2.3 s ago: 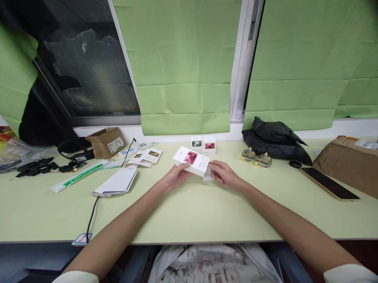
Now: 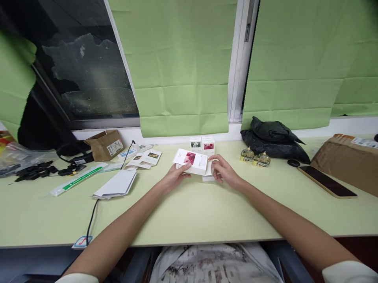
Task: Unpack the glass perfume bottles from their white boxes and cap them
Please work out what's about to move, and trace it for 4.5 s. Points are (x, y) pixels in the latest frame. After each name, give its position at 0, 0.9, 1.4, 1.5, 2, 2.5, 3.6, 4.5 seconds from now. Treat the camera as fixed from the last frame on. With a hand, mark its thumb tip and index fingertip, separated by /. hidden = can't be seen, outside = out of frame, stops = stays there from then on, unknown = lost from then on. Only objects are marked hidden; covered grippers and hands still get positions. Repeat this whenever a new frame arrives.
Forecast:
white perfume box with red flower picture: (191, 161) (193, 163) (192, 161) (192, 161) (194, 163) (195, 163) (200, 165) (203, 168)
left hand: (192, 164)/(193, 160) (193, 167)/(195, 162) (191, 164)/(194, 160) (191, 164)/(194, 160) (192, 165)/(195, 162) (193, 165)/(195, 162) (197, 170)/(199, 170) (197, 169)/(200, 166)
right hand: (212, 166)/(210, 162) (207, 171)/(212, 170) (206, 173)/(210, 166) (206, 172)/(211, 164) (207, 168)/(209, 165) (210, 163)/(209, 165) (209, 168)/(205, 165) (210, 164)/(206, 163)

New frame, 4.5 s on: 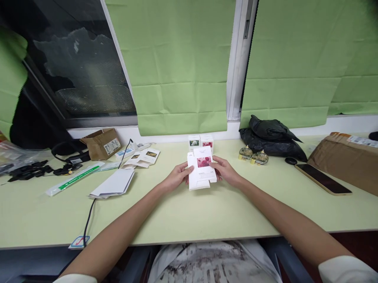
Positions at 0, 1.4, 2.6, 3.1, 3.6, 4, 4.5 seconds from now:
right hand: (208, 163)/(205, 162) (208, 164)/(209, 171) (209, 166)/(207, 169) stops

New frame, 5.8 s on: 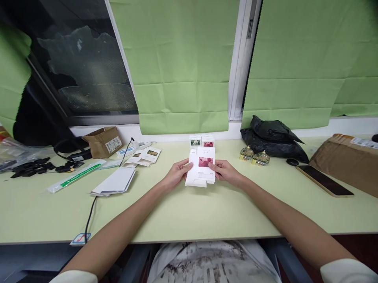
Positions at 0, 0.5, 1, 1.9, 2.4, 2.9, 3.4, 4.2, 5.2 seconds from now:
white perfume box with red flower picture: (201, 166) (201, 169) (201, 174) (206, 163) (201, 159) (178, 151) (165, 154) (166, 156) (175, 157)
left hand: (194, 165)/(197, 159) (194, 165)/(198, 160) (195, 165)/(198, 163) (196, 169)/(195, 159) (193, 166)/(191, 158) (169, 158)/(173, 154) (167, 160)/(162, 156) (174, 164)/(174, 163) (175, 163)/(175, 163)
right hand: (209, 163)/(215, 174) (210, 162)/(217, 175) (210, 162)/(217, 175) (214, 155)/(218, 165) (213, 158)/(213, 163) (214, 158)/(213, 161) (214, 158)/(213, 161) stops

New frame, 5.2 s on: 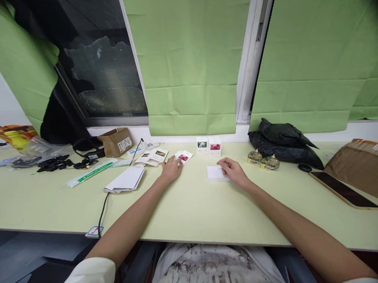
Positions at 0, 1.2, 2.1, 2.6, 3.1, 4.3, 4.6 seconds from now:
white perfume box with red flower picture: (182, 158) (164, 155) (162, 155) stops
left hand: (182, 164)/(182, 163) (169, 162)/(166, 155) (173, 163)/(169, 163) (175, 163)/(174, 165) (175, 163)/(170, 164) (198, 172)/(199, 165) (207, 184)/(205, 165)

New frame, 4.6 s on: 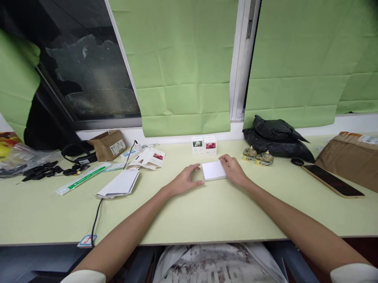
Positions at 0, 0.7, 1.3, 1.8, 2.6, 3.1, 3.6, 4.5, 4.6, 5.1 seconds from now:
plain white cardboard insert: (213, 171) (219, 186) (214, 190) (214, 186) (204, 173) (197, 169) (193, 167) (198, 166) (199, 167) (202, 165)
glass perfume bottle: hidden (212, 171) (211, 172) (218, 162) (225, 161) (224, 160) (221, 160) (221, 155) stops
left hand: (203, 183)/(201, 164) (208, 188)/(210, 188) (207, 192)/(204, 166) (206, 189)/(208, 177) (194, 175)/(194, 166) (187, 165)/(187, 158) (185, 160)/(185, 157) (191, 163)/(189, 162) (191, 163)/(190, 163) (200, 170)/(200, 164)
right hand: (222, 159)/(219, 160) (213, 179)/(211, 163) (210, 180)/(209, 169) (216, 168)/(218, 159) (218, 164)/(225, 157) (218, 166)/(224, 159) (218, 166)/(220, 159) (222, 160)/(214, 155) (219, 164)/(211, 158) (213, 167)/(211, 169)

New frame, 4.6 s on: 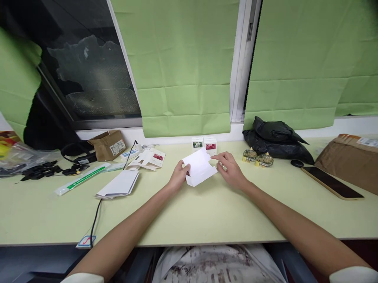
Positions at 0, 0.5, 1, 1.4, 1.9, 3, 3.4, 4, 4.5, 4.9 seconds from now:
left hand: (191, 164)/(190, 164) (200, 171)/(200, 165) (196, 163)/(202, 166) (200, 169)/(198, 168) (200, 169)/(197, 168) (203, 172)/(204, 162) (201, 167)/(203, 169) (203, 171)/(204, 171) (202, 170)/(204, 171) (202, 169)/(203, 166)
right hand: (219, 165)/(211, 159) (213, 168)/(212, 169) (214, 165)/(214, 166) (213, 167)/(211, 165) (213, 167)/(211, 163) (210, 170)/(208, 154) (211, 169)/(211, 155) stops

